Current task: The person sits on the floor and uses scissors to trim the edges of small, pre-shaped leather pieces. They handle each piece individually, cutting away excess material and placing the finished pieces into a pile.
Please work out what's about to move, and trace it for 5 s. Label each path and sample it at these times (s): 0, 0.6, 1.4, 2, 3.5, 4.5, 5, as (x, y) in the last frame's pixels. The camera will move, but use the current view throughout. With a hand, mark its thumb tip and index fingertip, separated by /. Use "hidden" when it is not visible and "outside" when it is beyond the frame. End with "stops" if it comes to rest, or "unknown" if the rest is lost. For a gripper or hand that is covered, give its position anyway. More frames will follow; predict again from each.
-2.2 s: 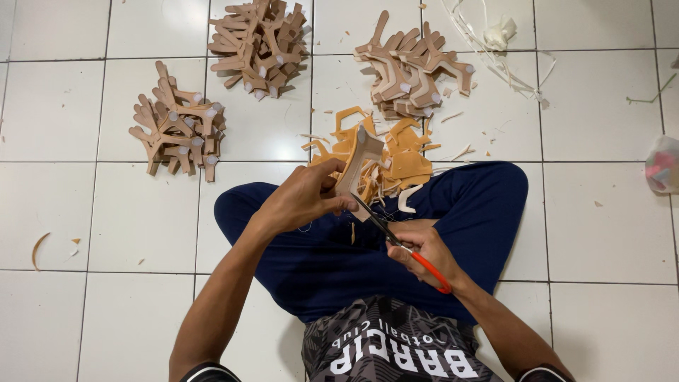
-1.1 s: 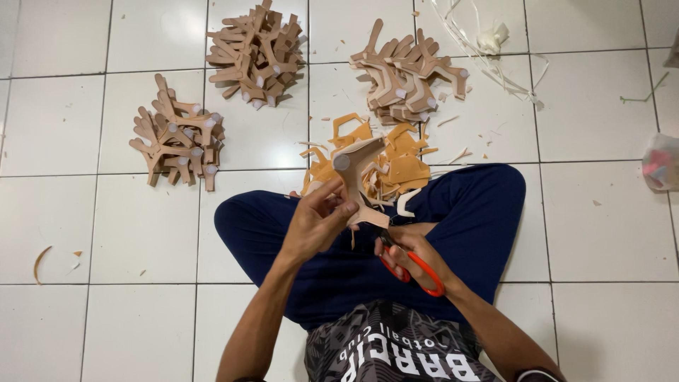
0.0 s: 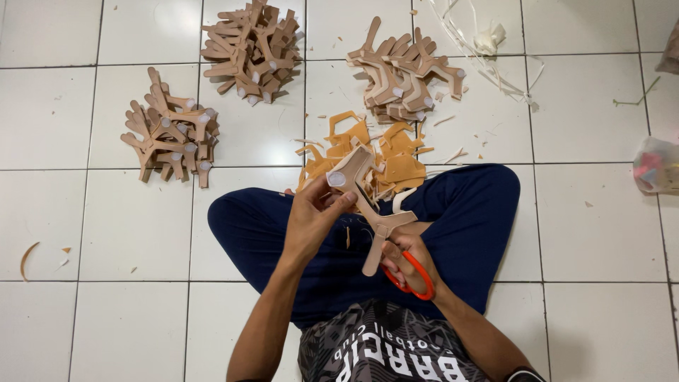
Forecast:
red-handled scissors: (390, 243) (388, 240) (392, 228) (402, 245) (398, 251) (404, 250) (415, 211)
tan branched leather piece: (365, 204) (376, 206) (342, 204) (332, 200) (347, 218) (349, 223) (59, 83)
left hand: (353, 194)/(352, 176) (359, 197)/(357, 195) (341, 182)/(339, 181) (348, 208)/(337, 186) (350, 207)/(348, 200) (348, 212)/(345, 203) (207, 106)/(214, 97)
right hand: (387, 244)/(384, 261) (389, 236)/(371, 243) (392, 235)/(381, 240) (396, 253)/(389, 252) (394, 255)/(393, 268) (387, 253)/(390, 236) (404, 211)/(408, 226)

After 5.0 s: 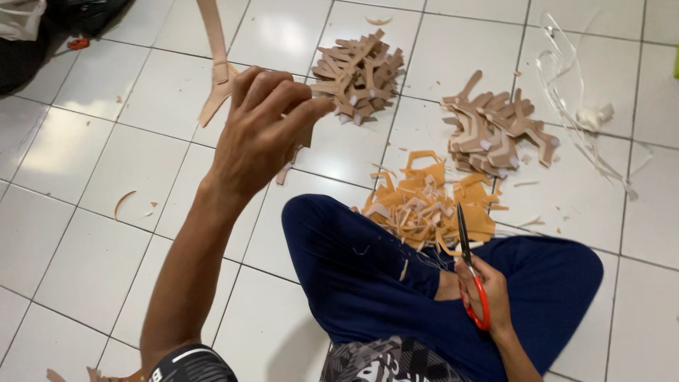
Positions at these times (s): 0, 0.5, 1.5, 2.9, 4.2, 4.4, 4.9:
red-handled scissors: (469, 265) (471, 254) (508, 222) (507, 219) (474, 253) (477, 253) (462, 245)
tan branched leather piece: (225, 74) (267, 143) (259, 131) stops
tan branched leather piece: (524, 125) (524, 125) (517, 127) (488, 179) (446, 199) (445, 201) (445, 211)
left hand: (315, 117)/(325, 111) (289, 177)/(273, 166) (503, 141)/(512, 133) (451, 170)/(460, 164) (432, 209)/(429, 192) (430, 211)/(426, 196) (444, 232)/(442, 219)
right hand: (457, 262)/(457, 278) (463, 254)/(458, 266) (530, 215)/(494, 213) (493, 216)/(478, 218) (448, 262)/(480, 245) (453, 261)/(476, 240) (443, 240)/(457, 225)

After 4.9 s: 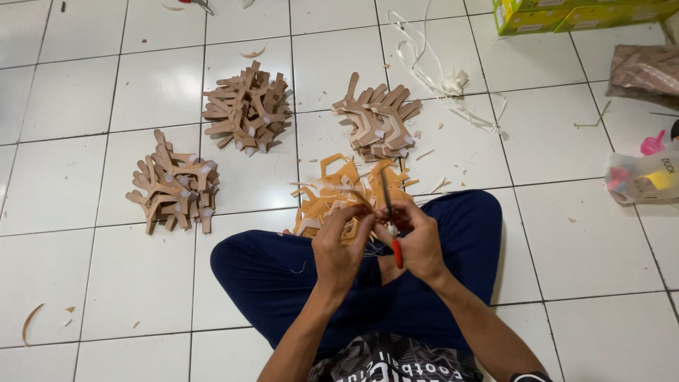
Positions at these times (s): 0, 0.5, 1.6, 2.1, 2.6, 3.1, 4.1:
red-handled scissors: (392, 225) (407, 220) (413, 220) (410, 239) (404, 268) (404, 274) (407, 239)
tan branched leather piece: (351, 202) (344, 196) (374, 239) (377, 239) (365, 253) (367, 261) (324, 220)
left hand: (369, 220)/(363, 209) (351, 210)/(352, 207) (367, 237)/(369, 232) (360, 221)/(365, 217) (347, 222)/(348, 218) (347, 227)/(348, 225) (338, 218)/(329, 207)
right hand: (375, 227)/(381, 209) (386, 230)/(394, 213) (380, 228)/(391, 213) (382, 237)/(391, 224) (398, 271)/(392, 278) (414, 266)/(397, 291) (391, 246)/(390, 241)

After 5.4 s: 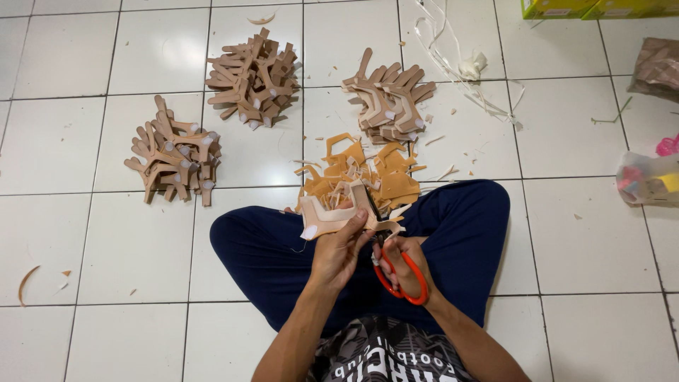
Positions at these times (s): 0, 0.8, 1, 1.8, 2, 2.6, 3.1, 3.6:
red-handled scissors: (385, 246) (389, 247) (394, 246) (394, 263) (393, 265) (386, 259) stops
tan branched leather piece: (348, 218) (322, 200) (327, 195) (347, 194) (348, 194) (350, 202) (354, 207) (354, 212)
left hand: (355, 213)/(355, 200) (337, 207)/(347, 195) (338, 205)/(340, 197) (346, 226)/(340, 197) (348, 231)/(341, 203) (344, 225)/(342, 190) (361, 228)/(345, 192) (344, 208)/(343, 195)
right hand: (389, 244)/(377, 258) (391, 252)/(382, 263) (394, 252)/(389, 264) (385, 271)/(389, 280) (385, 272)/(390, 283) (387, 263)/(373, 271) stops

